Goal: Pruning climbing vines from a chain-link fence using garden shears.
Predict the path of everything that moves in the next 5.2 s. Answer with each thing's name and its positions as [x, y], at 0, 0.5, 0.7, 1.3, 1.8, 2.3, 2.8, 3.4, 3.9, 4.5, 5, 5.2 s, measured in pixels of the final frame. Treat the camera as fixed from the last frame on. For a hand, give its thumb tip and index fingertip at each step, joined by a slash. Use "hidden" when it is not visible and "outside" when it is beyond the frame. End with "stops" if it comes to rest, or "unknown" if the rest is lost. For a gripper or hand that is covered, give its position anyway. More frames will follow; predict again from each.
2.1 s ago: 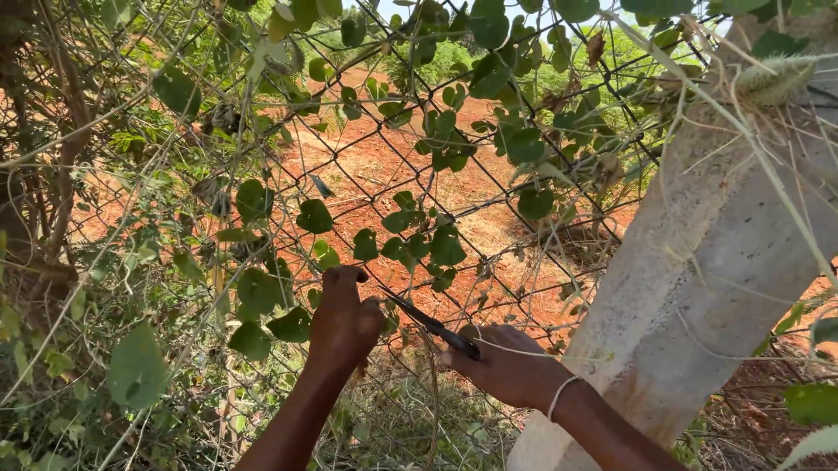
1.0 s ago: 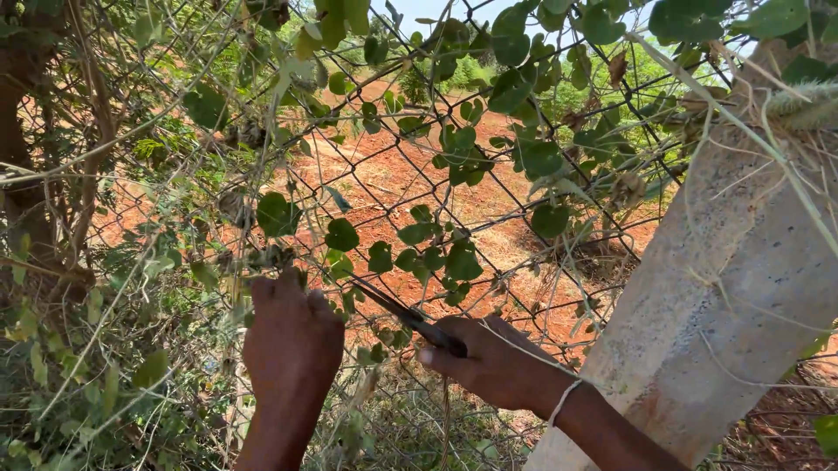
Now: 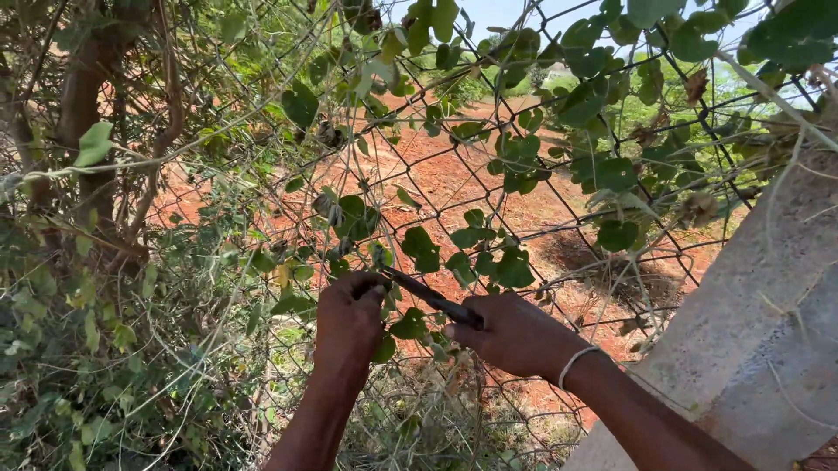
black garden shears: [439, 302] [466, 301] [474, 296] [449, 292] [440, 291] [444, 303] [468, 290] [450, 298] [435, 283] [448, 288] stops
leafy climbing vine: [364, 264] [366, 262] [375, 265] [392, 274] [382, 273] [372, 272] [381, 268] [353, 263] [378, 273] [379, 271] [390, 271] [391, 270]
left hand: [380, 287]/[388, 284] [398, 290]/[378, 273] [410, 291]/[382, 268] [403, 290]/[419, 299] [399, 293]/[407, 300] [388, 302]/[397, 298] [414, 290]/[407, 276] [360, 279]/[300, 255] [385, 299]/[387, 280] [376, 297]/[374, 267] [390, 289]/[397, 272] [389, 286]/[396, 272]
right hand: [447, 334]/[484, 340] [470, 335]/[501, 342] [483, 328]/[516, 334] [462, 324]/[496, 325] [453, 321]/[480, 314] [454, 334]/[495, 339] [472, 322]/[503, 331] [456, 328]/[489, 337] [440, 314]/[478, 321] [453, 315]/[489, 318] [452, 319]/[489, 323] [454, 317]/[495, 327]

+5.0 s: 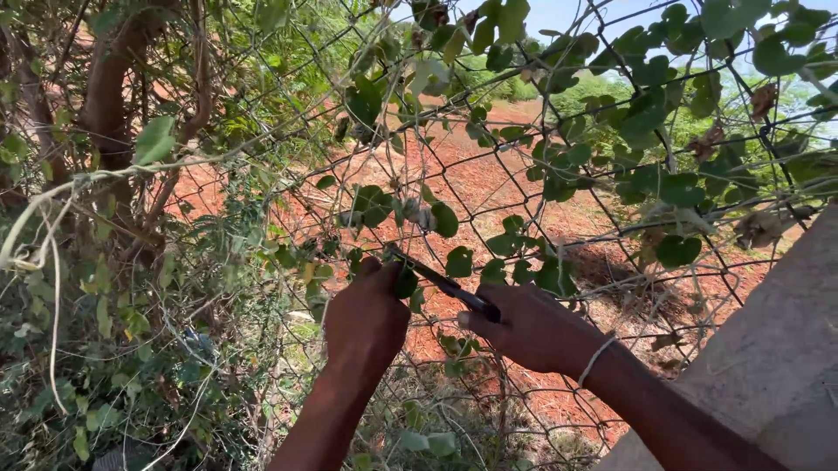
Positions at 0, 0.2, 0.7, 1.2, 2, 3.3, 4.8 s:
black garden shears: [449, 288] [452, 287] [482, 303] [528, 326] [574, 348] [559, 359] [491, 305]
leafy climbing vine: [395, 270] [397, 268] [415, 269] [463, 286] [512, 311] [481, 315] [431, 250]
left hand: [397, 288]/[404, 270] [396, 285]/[403, 271] [415, 283]/[428, 267] [445, 304]/[469, 281] [492, 328]/[517, 310] [503, 357]/[484, 330] [431, 270]/[435, 264]
right hand: [460, 320]/[496, 326] [462, 319]/[502, 330] [490, 333]/[527, 350] [532, 358]/[573, 384] [580, 383]/[620, 405] [574, 399]/[603, 411] [483, 327]/[517, 352]

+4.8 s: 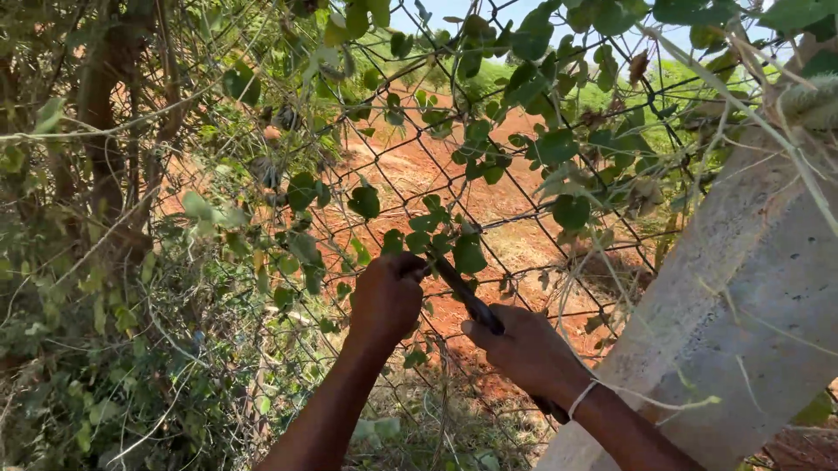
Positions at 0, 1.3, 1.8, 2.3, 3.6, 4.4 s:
black garden shears: [474, 304] [540, 313] [560, 306] [547, 316] [464, 263] [447, 253]
leafy climbing vine: [419, 251] [480, 239] [504, 247] [489, 253] [353, 150] [353, 198]
left hand: [418, 270]/[423, 265] [489, 253]/[472, 232] [510, 261]/[519, 270] [480, 252]/[479, 262] [386, 213]/[353, 153] [349, 205]/[309, 201]
right hand: [466, 325]/[499, 349] [536, 340]/[568, 368] [548, 328]/[580, 365] [538, 337]/[572, 369] [462, 290]/[487, 316] [437, 278]/[465, 302]

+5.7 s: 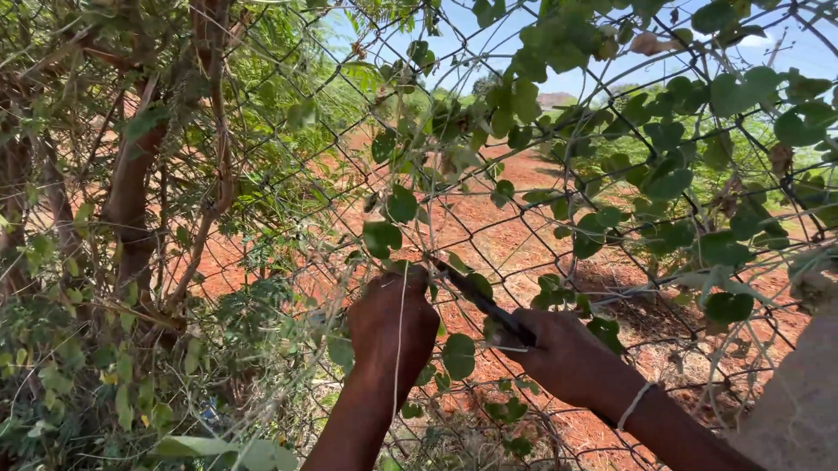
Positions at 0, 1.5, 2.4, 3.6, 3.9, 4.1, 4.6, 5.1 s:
black garden shears: [492, 309] [502, 311] [493, 321] [472, 315] [471, 316] [470, 329] [500, 325] [455, 332]
leafy climbing vine: [409, 266] [424, 273] [394, 275] [383, 287] [375, 315] [394, 324] [418, 297] [369, 276]
left hand: [414, 291]/[421, 286] [442, 307]/[435, 290] [397, 298]/[408, 290] [382, 322]/[375, 290] [425, 334]/[415, 317] [434, 345]/[429, 319] [441, 330]/[446, 308] [372, 259]/[386, 279]
right hand: [492, 339]/[509, 344] [516, 345]/[549, 351] [497, 347]/[529, 364] [471, 335]/[494, 359] [470, 340]/[500, 356] [474, 354]/[507, 367] [515, 348]/[516, 357] [462, 354]/[479, 384]

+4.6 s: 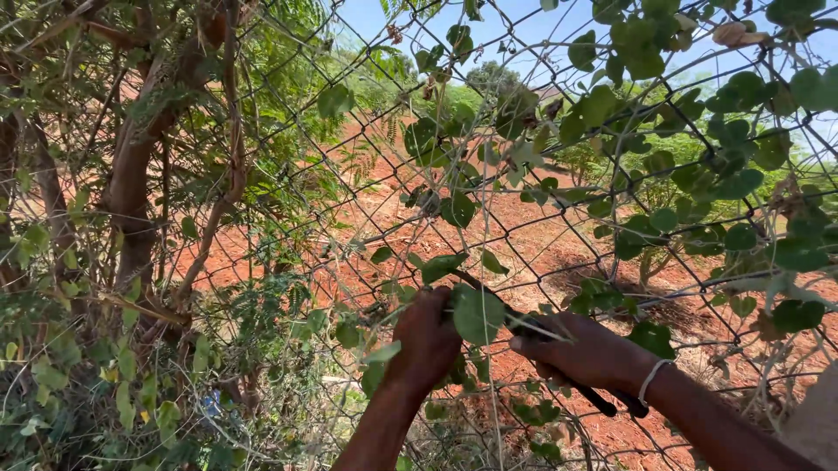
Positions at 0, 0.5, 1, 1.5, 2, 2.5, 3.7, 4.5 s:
black garden shears: [516, 321] [471, 326] [451, 323] [449, 316] [471, 292] [475, 309] [458, 298] [463, 294]
leafy climbing vine: [432, 290] [386, 267] [368, 287] [360, 272] [362, 272] [395, 280] stops
left hand: [455, 325]/[460, 303] [389, 250]/[403, 271] [358, 266]/[380, 277] [353, 258]/[378, 265] [362, 272]/[377, 277] [423, 295]/[400, 274] [390, 277]/[393, 279] [387, 286]/[404, 276]
right hand: [532, 345]/[532, 354] [479, 349]/[494, 380] [449, 345]/[486, 365] [448, 341]/[488, 362] [472, 314]/[490, 338] [475, 333]/[491, 351] [461, 325]/[492, 335] [465, 319]/[494, 334]

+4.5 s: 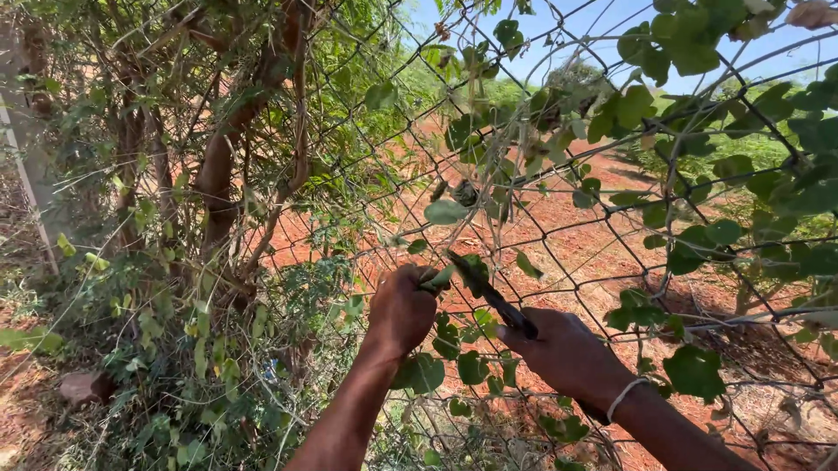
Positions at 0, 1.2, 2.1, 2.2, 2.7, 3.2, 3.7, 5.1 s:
black garden shears: [500, 305] [508, 294] [494, 278] [492, 276] [476, 261] [492, 262] [518, 279] [494, 283]
leafy climbing vine: [435, 277] [443, 256] [423, 233] [426, 233] [443, 238] [459, 244] [478, 252] [439, 244]
left hand: [424, 287]/[443, 279] [447, 288]/[435, 247] [418, 263]/[398, 215] [419, 231]/[406, 222] [438, 253]/[444, 256] [451, 260]/[453, 257] [461, 253]/[460, 251] [439, 258]/[438, 261]
right hand: [499, 331]/[529, 352] [506, 324]/[534, 352] [488, 302]/[510, 322] [486, 301]/[515, 326] [465, 283]/[500, 306] [480, 282]/[505, 296] [514, 301]/[549, 328] [492, 307]/[522, 335]

